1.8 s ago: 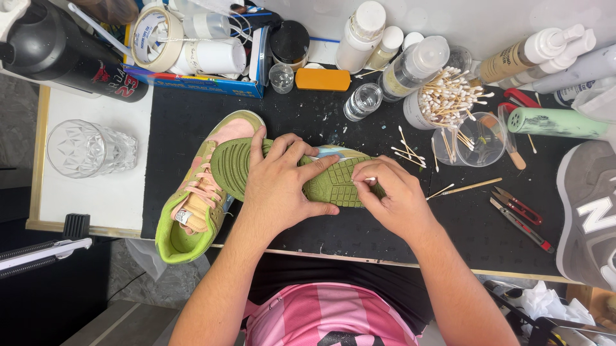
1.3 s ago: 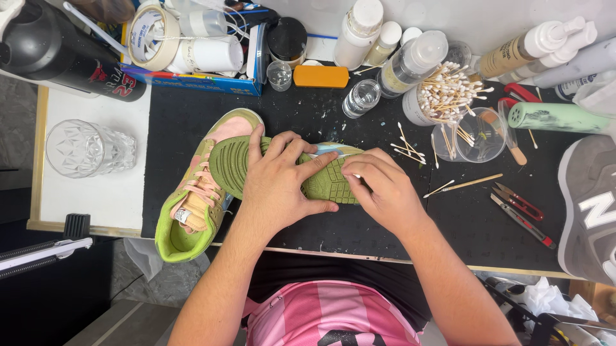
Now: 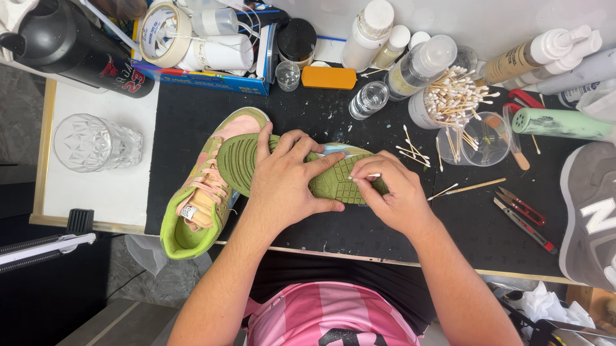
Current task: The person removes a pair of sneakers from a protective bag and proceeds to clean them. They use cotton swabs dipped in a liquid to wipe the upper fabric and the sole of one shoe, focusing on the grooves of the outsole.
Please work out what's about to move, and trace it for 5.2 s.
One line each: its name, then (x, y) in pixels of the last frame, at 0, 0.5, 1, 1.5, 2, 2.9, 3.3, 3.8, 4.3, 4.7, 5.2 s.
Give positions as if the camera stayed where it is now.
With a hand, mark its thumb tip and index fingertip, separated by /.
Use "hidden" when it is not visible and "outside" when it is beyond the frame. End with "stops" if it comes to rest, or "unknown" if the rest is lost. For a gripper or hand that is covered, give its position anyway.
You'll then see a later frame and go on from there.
wooden cotton swab: (365, 176) (358, 181) (360, 174) (354, 179) (351, 182) (427, 170) (405, 102) (379, 175) (370, 192) stops
right hand: (355, 180)/(360, 176) (352, 184)/(355, 177) (352, 179)/(357, 174) (348, 183)/(349, 176) (346, 186)/(346, 180) (423, 174)/(422, 164) (402, 102)/(401, 97) (376, 179)/(377, 171) (365, 188)/(368, 182) stops

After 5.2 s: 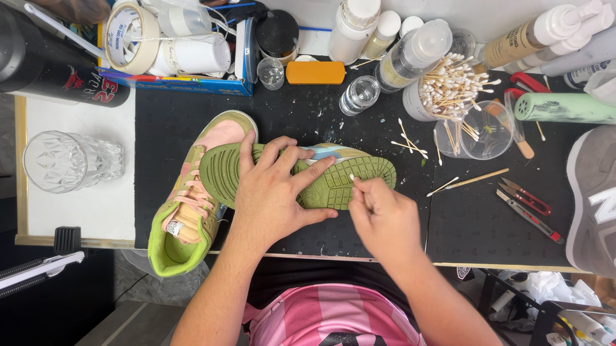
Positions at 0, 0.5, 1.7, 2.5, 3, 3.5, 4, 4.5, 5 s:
wooden cotton swab: (362, 191) (366, 183) (429, 118) (459, 114) hidden hidden hidden hidden hidden
wooden cotton swab: (409, 147) (409, 147) (409, 147) (409, 147) (409, 147) (408, 147) (427, 126) (388, 80) (373, 81)
right hand: (353, 191)/(358, 188) (362, 186)/(361, 178) (427, 120)/(425, 111) (457, 106)/(459, 106) (415, 146)/(419, 144) (421, 153)/(420, 147) (423, 130)/(420, 128) (377, 84)/(377, 82) (365, 86)/(372, 84)

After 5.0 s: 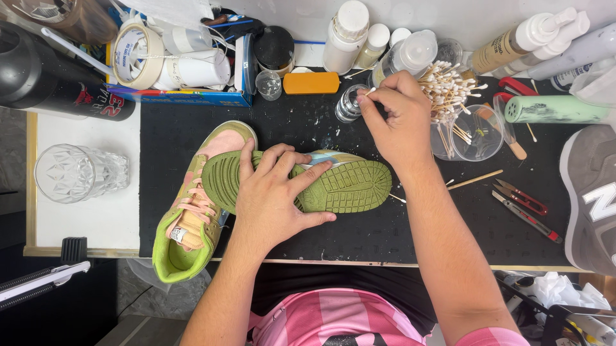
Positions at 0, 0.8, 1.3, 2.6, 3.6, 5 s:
wooden cotton swab: (368, 93) (340, 195) (336, 198) (339, 187) (335, 190) (344, 196)
right hand: (360, 98)/(367, 96) (335, 200)/(339, 191) (332, 204)/(335, 195) (335, 195)/(338, 188) (333, 198)/(337, 190) (340, 202)/(342, 194)

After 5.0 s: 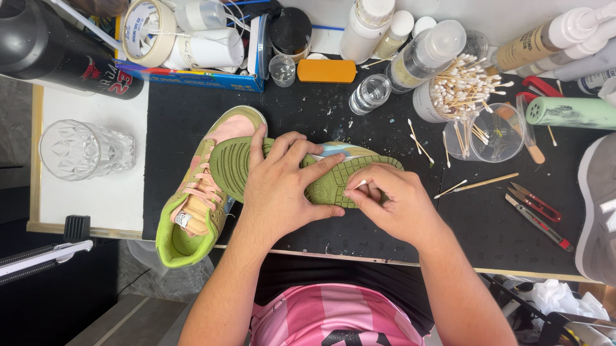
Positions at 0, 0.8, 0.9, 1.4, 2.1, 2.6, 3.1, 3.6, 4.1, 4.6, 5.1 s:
wooden cotton swab: (357, 187) (414, 98) (401, 91) (399, 90) (397, 121) (359, 184) (359, 181) (370, 198) (358, 196) (360, 188) (397, 149)
right hand: (351, 193)/(354, 186) (402, 96)/(404, 93) (392, 90)/(394, 89) (386, 93)/(388, 91) (383, 126)/(383, 126) (353, 191)/(354, 184) (352, 188)/(358, 182) (359, 202)/(359, 196) (354, 201)/(356, 193) (357, 194)/(361, 190) (393, 156)/(388, 147)

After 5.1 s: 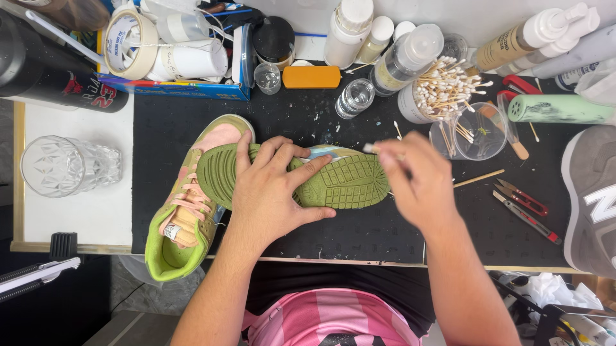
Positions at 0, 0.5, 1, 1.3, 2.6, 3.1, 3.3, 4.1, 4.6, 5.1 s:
wooden cotton swab: (384, 151) (368, 93) (374, 92) (363, 190) (355, 188) (352, 187) (353, 196) (384, 128) (368, 97) (360, 187)
right hand: (380, 158)/(375, 149) (365, 96)/(365, 91) (373, 102)/(372, 94) (358, 193)/(359, 185) (349, 195)/(352, 191) (350, 191)/(353, 186) (350, 200)/(355, 196) (386, 137)/(386, 133) (369, 96)/(373, 95) (357, 192)/(361, 185)

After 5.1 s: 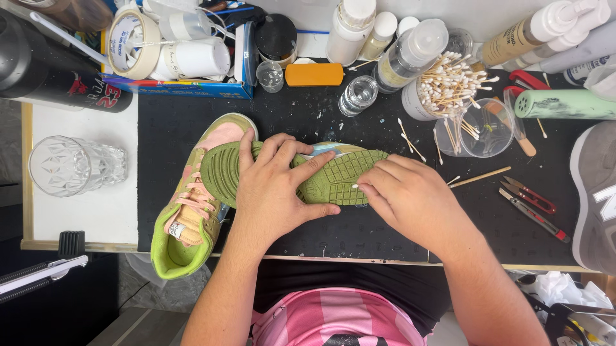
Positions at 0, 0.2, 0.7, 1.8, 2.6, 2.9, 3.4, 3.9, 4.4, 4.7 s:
wooden cotton swab: (366, 186) (363, 188) (360, 192) (358, 190) (401, 144) (399, 98) (380, 83) (408, 94) (401, 110) (378, 171)
left hand: (336, 216)/(331, 154) (336, 216)/(331, 154) (335, 216)/(331, 154) (335, 216)/(332, 153) (340, 213)/(335, 147) (355, 214)/(350, 145) stops
right hand: (362, 192)/(366, 185) (360, 195)/(363, 187) (361, 198)/(363, 191) (367, 192)/(360, 186) (393, 146)/(401, 145) (390, 97)/(404, 92) (374, 85)/(380, 73) (407, 94)/(415, 84) (397, 112)/(417, 88) (374, 176)/(379, 163)

